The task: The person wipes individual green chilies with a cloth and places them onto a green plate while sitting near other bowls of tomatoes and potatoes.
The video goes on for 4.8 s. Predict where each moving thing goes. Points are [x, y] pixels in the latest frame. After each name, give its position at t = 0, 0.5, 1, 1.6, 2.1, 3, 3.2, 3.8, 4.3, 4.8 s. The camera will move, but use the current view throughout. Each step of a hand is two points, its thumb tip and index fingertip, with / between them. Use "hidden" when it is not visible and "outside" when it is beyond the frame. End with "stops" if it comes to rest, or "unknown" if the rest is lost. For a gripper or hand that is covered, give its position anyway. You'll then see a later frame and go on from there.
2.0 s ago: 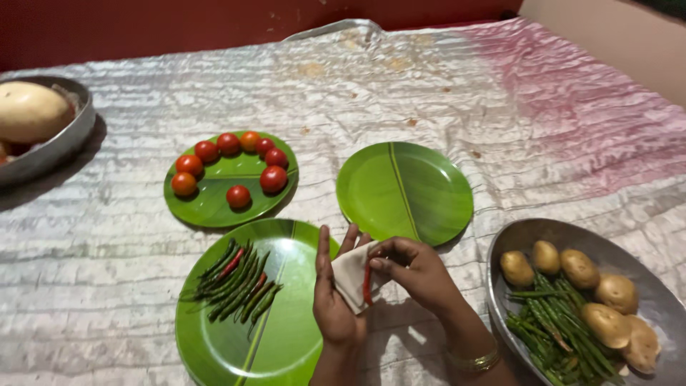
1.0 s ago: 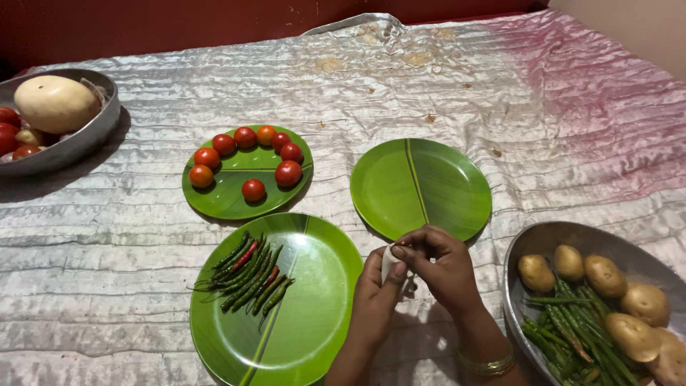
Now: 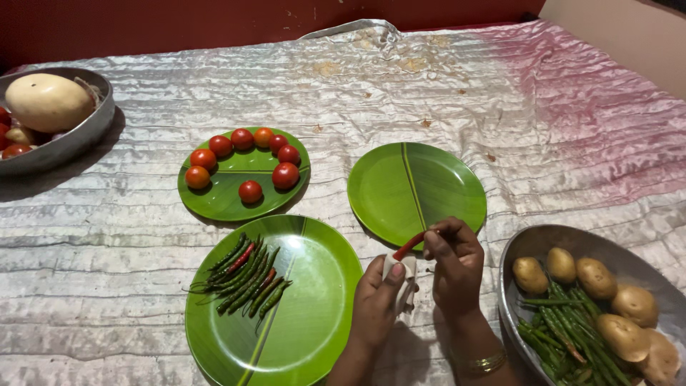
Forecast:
red chili: [407, 247] [346, 254] [369, 248] [403, 256] [402, 219] hidden hidden [391, 350] [380, 244] [356, 244]
small white cloth: [401, 279] [352, 263] [371, 261] [395, 270] [378, 263] [349, 276] [343, 276] [328, 279] [372, 266] [357, 262]
left hand: [397, 263]/[408, 266] [332, 258]/[345, 234] [377, 255]/[376, 243] [408, 267]/[400, 263] [361, 251]/[372, 238] [331, 256]/[348, 256] [321, 256]/[343, 260] [304, 255]/[330, 257] [332, 249]/[374, 231] [338, 260]/[348, 222]
right hand: [433, 237]/[434, 230] [371, 282]/[377, 271] [391, 264]/[392, 260] [410, 236]/[408, 237] [429, 237]/[431, 232] [362, 304]/[364, 295] [370, 318]/[365, 311] [413, 337]/[411, 333] [416, 250]/[412, 246] [370, 264]/[375, 256]

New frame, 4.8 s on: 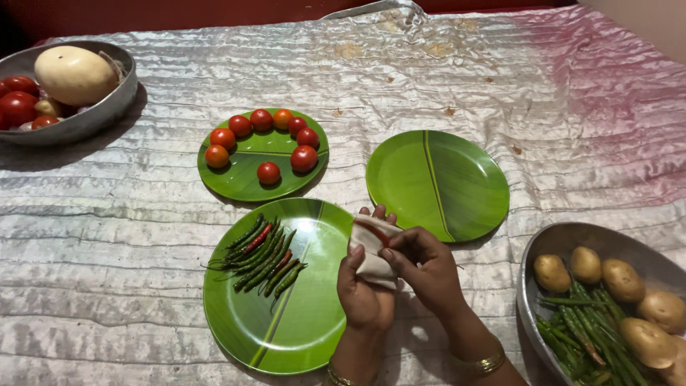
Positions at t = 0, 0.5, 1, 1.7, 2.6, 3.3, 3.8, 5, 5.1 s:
red chili: [374, 233] [365, 248] hidden hidden hidden [414, 228] hidden [306, 294] [307, 289]
small white cloth: [375, 251] [379, 250] [368, 275] [352, 281] hidden hidden hidden [376, 284] [377, 285]
left hand: [357, 248]/[367, 210] [377, 258]/[366, 215] [345, 246]/[352, 235] [319, 249]/[334, 232] [408, 260]/[412, 239] [399, 240]/[397, 252] [393, 240]/[389, 247] [392, 273]/[397, 273] [393, 274]/[398, 275]
right hand: [388, 253]/[393, 246] [387, 256]/[385, 244] [378, 282]/[380, 270] [381, 311]/[386, 297] [405, 280]/[407, 269] [425, 228]/[424, 221] [404, 240]/[397, 232] [304, 306]/[304, 281] [297, 311]/[304, 299]

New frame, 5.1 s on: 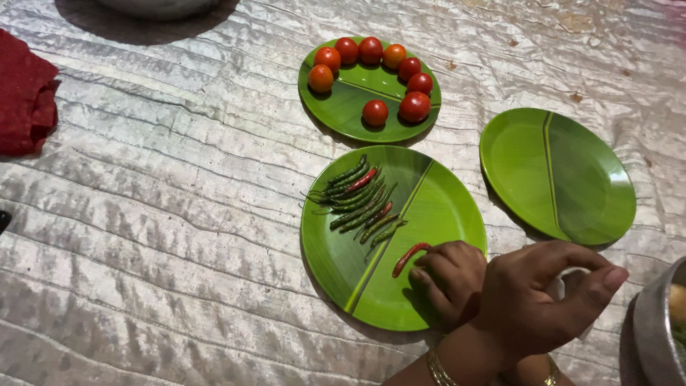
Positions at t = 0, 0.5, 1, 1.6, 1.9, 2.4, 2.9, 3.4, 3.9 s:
red chili: [408, 256] [391, 241] [426, 238] stops
small white cloth: [568, 283] [560, 282] [592, 297] [611, 371] outside outside outside outside outside
left hand: [615, 280]/[601, 279] [608, 275]/[595, 275] [647, 290]/[628, 284] [632, 377]/[626, 345] outside outside outside outside outside
right hand: [406, 278]/[414, 267] [384, 282]/[392, 257] [394, 291]/[396, 269] [528, 317]/[568, 291] [531, 363]/[566, 330] [614, 384]/[620, 369] outside outside outside

